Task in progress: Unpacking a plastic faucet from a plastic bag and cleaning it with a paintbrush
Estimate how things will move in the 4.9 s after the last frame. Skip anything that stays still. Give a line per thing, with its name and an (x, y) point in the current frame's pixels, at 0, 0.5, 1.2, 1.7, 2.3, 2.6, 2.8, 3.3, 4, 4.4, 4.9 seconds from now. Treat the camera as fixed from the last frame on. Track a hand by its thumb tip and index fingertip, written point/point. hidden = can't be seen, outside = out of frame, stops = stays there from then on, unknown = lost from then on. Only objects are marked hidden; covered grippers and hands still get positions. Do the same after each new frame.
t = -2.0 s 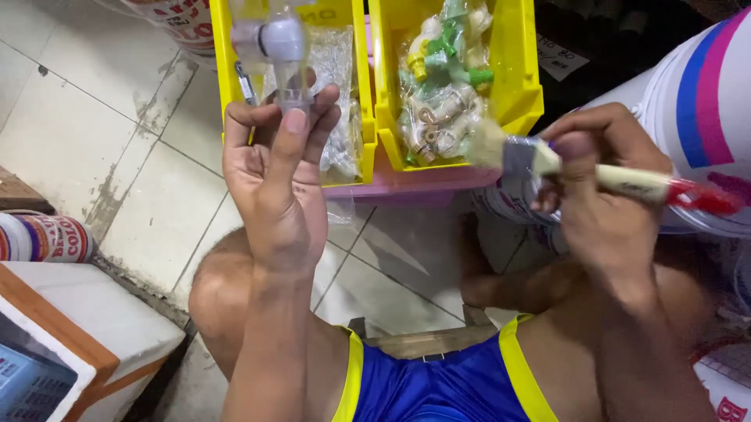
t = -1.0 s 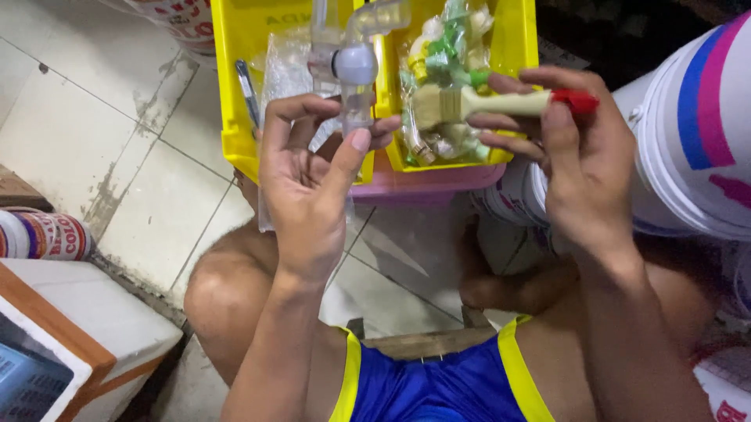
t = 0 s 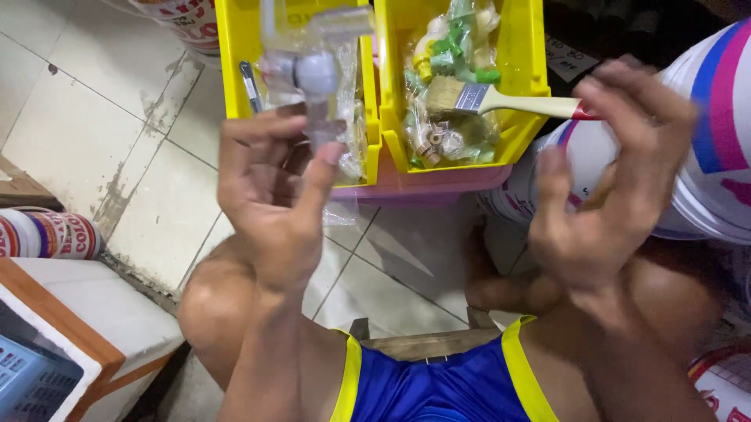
clear plastic faucet: (315, 73) (537, 143) (530, 181) (487, 223) (570, 197) (529, 218) (550, 217) (560, 240) (545, 234) stops
clear plastic bag: (340, 123) (340, 123) (340, 123) (336, 152) (450, 148) (419, 137) (417, 142) (413, 145) (440, 170) (452, 191) (433, 215)
left hand: (337, 145)/(297, 130) (422, 196)/(413, 170) (298, 182)/(252, 156) (326, 255)/(324, 225) (402, 264)/(402, 202) (401, 239)/(379, 159) (397, 250)/(366, 151) (393, 254)/(358, 144) (395, 234)/(391, 178) (406, 259)/(401, 187) (381, 229)/(394, 191)
right hand: (559, 141)/(586, 91) (541, 160)/(531, 125) (467, 210)/(487, 174) (456, 280)/(424, 205) (519, 256)/(487, 164) (490, 285)/(454, 190) (509, 284)/(468, 188) (534, 316)/(480, 242) (507, 307)/(458, 203) (515, 310)/(471, 201) (511, 308)/(465, 199)

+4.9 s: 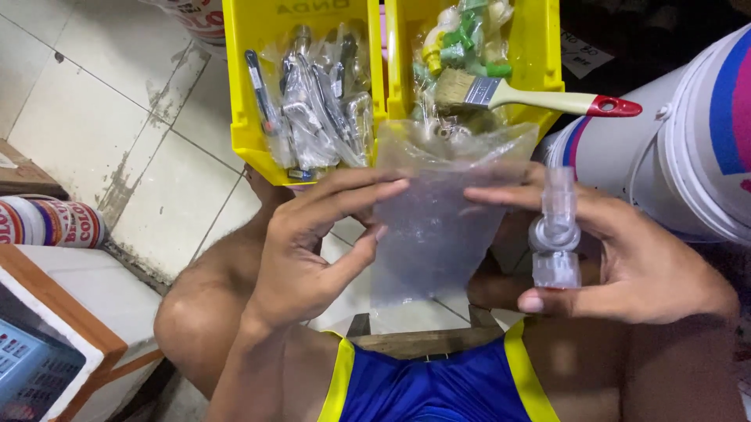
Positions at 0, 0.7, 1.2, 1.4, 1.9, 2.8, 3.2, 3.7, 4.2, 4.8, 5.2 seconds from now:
clear plastic faucet: (555, 232) (583, 177) (591, 150) (553, 179) (521, 190) (608, 175) (619, 154) (553, 169) (501, 166) (474, 192) (477, 195)
clear plastic bag: (440, 211) (403, 215) (428, 205) (424, 215) (422, 212) (443, 212) (441, 212) (460, 212) (453, 197) (458, 215) (450, 230)
left hand: (386, 224)/(402, 186) (369, 199)/(363, 196) (404, 212)/(395, 200) (411, 215)/(406, 203) (411, 214)/(409, 206) (414, 207)/(401, 201) (385, 193)/(417, 180) (398, 199)/(428, 194) (404, 199)/(430, 195) (430, 206)/(447, 204) (454, 214)/(452, 177)
right hand: (517, 308)/(473, 196) (523, 238)/(519, 158) (587, 173)/(583, 145) (547, 205)/(564, 161) (511, 206)/(532, 173) (665, 163)/(612, 112) (662, 197)/(659, 94) (525, 178)/(562, 123) (505, 183)/(506, 125) (486, 221)/(482, 158) (473, 228)/(522, 155)

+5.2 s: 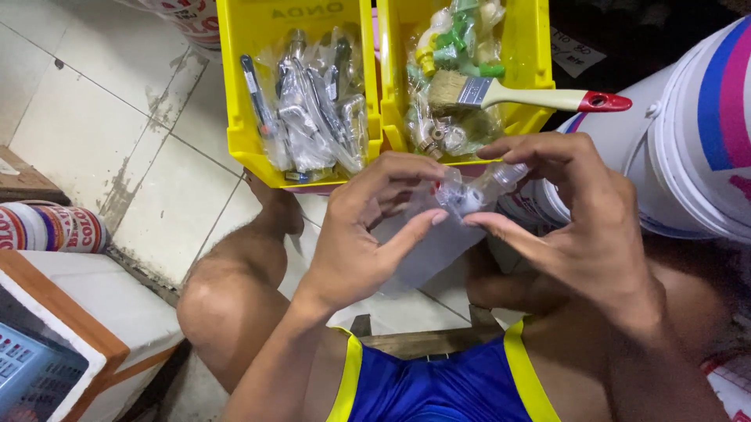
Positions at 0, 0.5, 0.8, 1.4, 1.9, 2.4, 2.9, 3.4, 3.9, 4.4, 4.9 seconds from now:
clear plastic faucet: (469, 193) (459, 182) (458, 202) (468, 219) (476, 231) (444, 229) hidden hidden hidden hidden hidden
clear plastic bag: (444, 229) (440, 227) (448, 235) (460, 201) (499, 206) (451, 226) (446, 229) (474, 208) (467, 214) (464, 224) (461, 223)
left hand: (447, 213)/(443, 176) (427, 195)/(422, 160) (422, 192)/(412, 185) (423, 206)/(414, 203) (490, 266)/(499, 230) (450, 243)/(443, 224) (465, 228)/(468, 185) (438, 209)/(458, 178) (455, 214)/(449, 216) (463, 220)/(434, 215) (456, 219)/(445, 193)
right hand: (467, 227)/(512, 154) (491, 206)/(507, 133) (504, 182)/(513, 168) (439, 261)/(465, 131) (509, 186)/(494, 195) (444, 243)/(454, 195) (481, 184)/(473, 179) (459, 208)/(460, 173) (464, 207)/(467, 207) (455, 222)/(461, 210) (473, 210)/(480, 208)

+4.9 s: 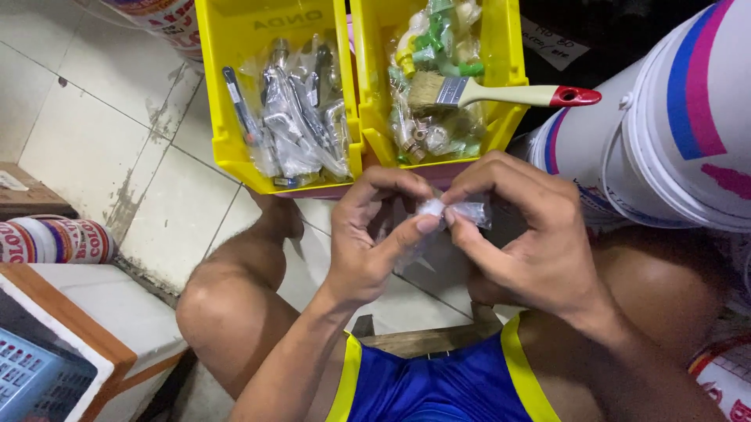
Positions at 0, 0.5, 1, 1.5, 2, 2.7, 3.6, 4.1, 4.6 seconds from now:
clear plastic faucet: hidden (443, 244) hidden hidden hidden hidden hidden hidden (459, 253)
clear plastic bag: (437, 223) (443, 232) (445, 207) (443, 194) (448, 190) (462, 188) (459, 199) (448, 214) (456, 236)
left hand: (432, 219)/(421, 194) (436, 205)/(423, 180) (435, 178)/(412, 156) (442, 184)/(410, 155) (446, 188)/(433, 156) (468, 186)/(466, 158) (461, 188)/(466, 163) (438, 206)/(439, 199) (400, 165)/(410, 159)
right hand: (448, 209)/(454, 208) (448, 202)/(457, 197) (442, 195)/(455, 177) (462, 185)/(460, 167) (460, 187)/(463, 163) (478, 172)/(489, 165) (472, 178)/(480, 169) (441, 210)/(455, 200) (453, 203)/(444, 182)

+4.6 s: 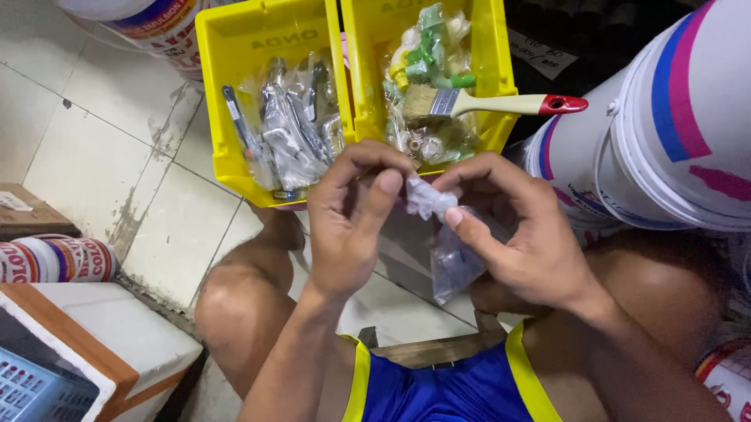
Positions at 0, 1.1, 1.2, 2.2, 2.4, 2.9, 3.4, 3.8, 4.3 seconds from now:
paintbrush with red-tipped handle: (495, 103) (495, 103) (495, 103) (495, 103) (495, 103) (469, 116) (486, 71) (480, 63) (475, 71)
clear plastic faucet: (455, 260) (423, 250) (399, 239) (289, 151) (292, 155) stops
clear plastic bag: (452, 244) (431, 238) (410, 227) (287, 135) (288, 137) stops
white faucet in a plastic bag: (419, 144) (419, 144) (419, 144) (419, 144) (419, 144) (419, 144) (419, 144) (419, 144) (410, 129)
left hand: (394, 175)/(404, 169) (428, 276)/(411, 244) (403, 272)/(395, 217) (303, 160)/(281, 135) (311, 152)/(274, 137) (435, 182)/(432, 158) (413, 158)/(423, 141) (393, 162)/(406, 117) (394, 169)/(415, 113)
right hand: (448, 211)/(439, 190) (477, 180)/(465, 182) (479, 177)/(463, 172) (495, 170)/(482, 158) (526, 146)/(516, 134) (516, 143)/(501, 101) (542, 85)/(535, 43) (510, 119)/(532, 41) (516, 126)/(518, 74)

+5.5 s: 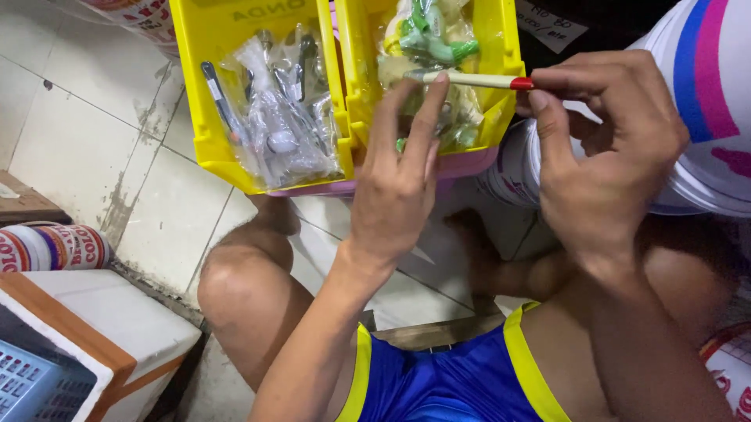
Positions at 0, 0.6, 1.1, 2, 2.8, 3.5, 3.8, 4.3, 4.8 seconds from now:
paintbrush with red-tipped handle: (469, 80) (428, 23) stops
white faucet in a plastic bag: (429, 123) (430, 124) (422, 168) (446, 218) (452, 223) (425, 222) (436, 220) (432, 218) (447, 207)
left hand: (433, 131)/(439, 82) (415, 175)/(396, 158) (426, 192)/(414, 174) (433, 235)/(432, 242) (435, 238)/(428, 234) (448, 240)/(435, 199) (422, 229)/(420, 217) (408, 215)/(406, 203) (439, 231)/(422, 211)
right hand: (543, 80)/(538, 76) (457, 157)/(465, 111) (445, 179)/(442, 167) (468, 233)/(464, 221) (482, 221)/(487, 217) (465, 218)/(464, 220) (483, 222)/(480, 221) (480, 223)/(475, 230) (489, 214)/(483, 213)

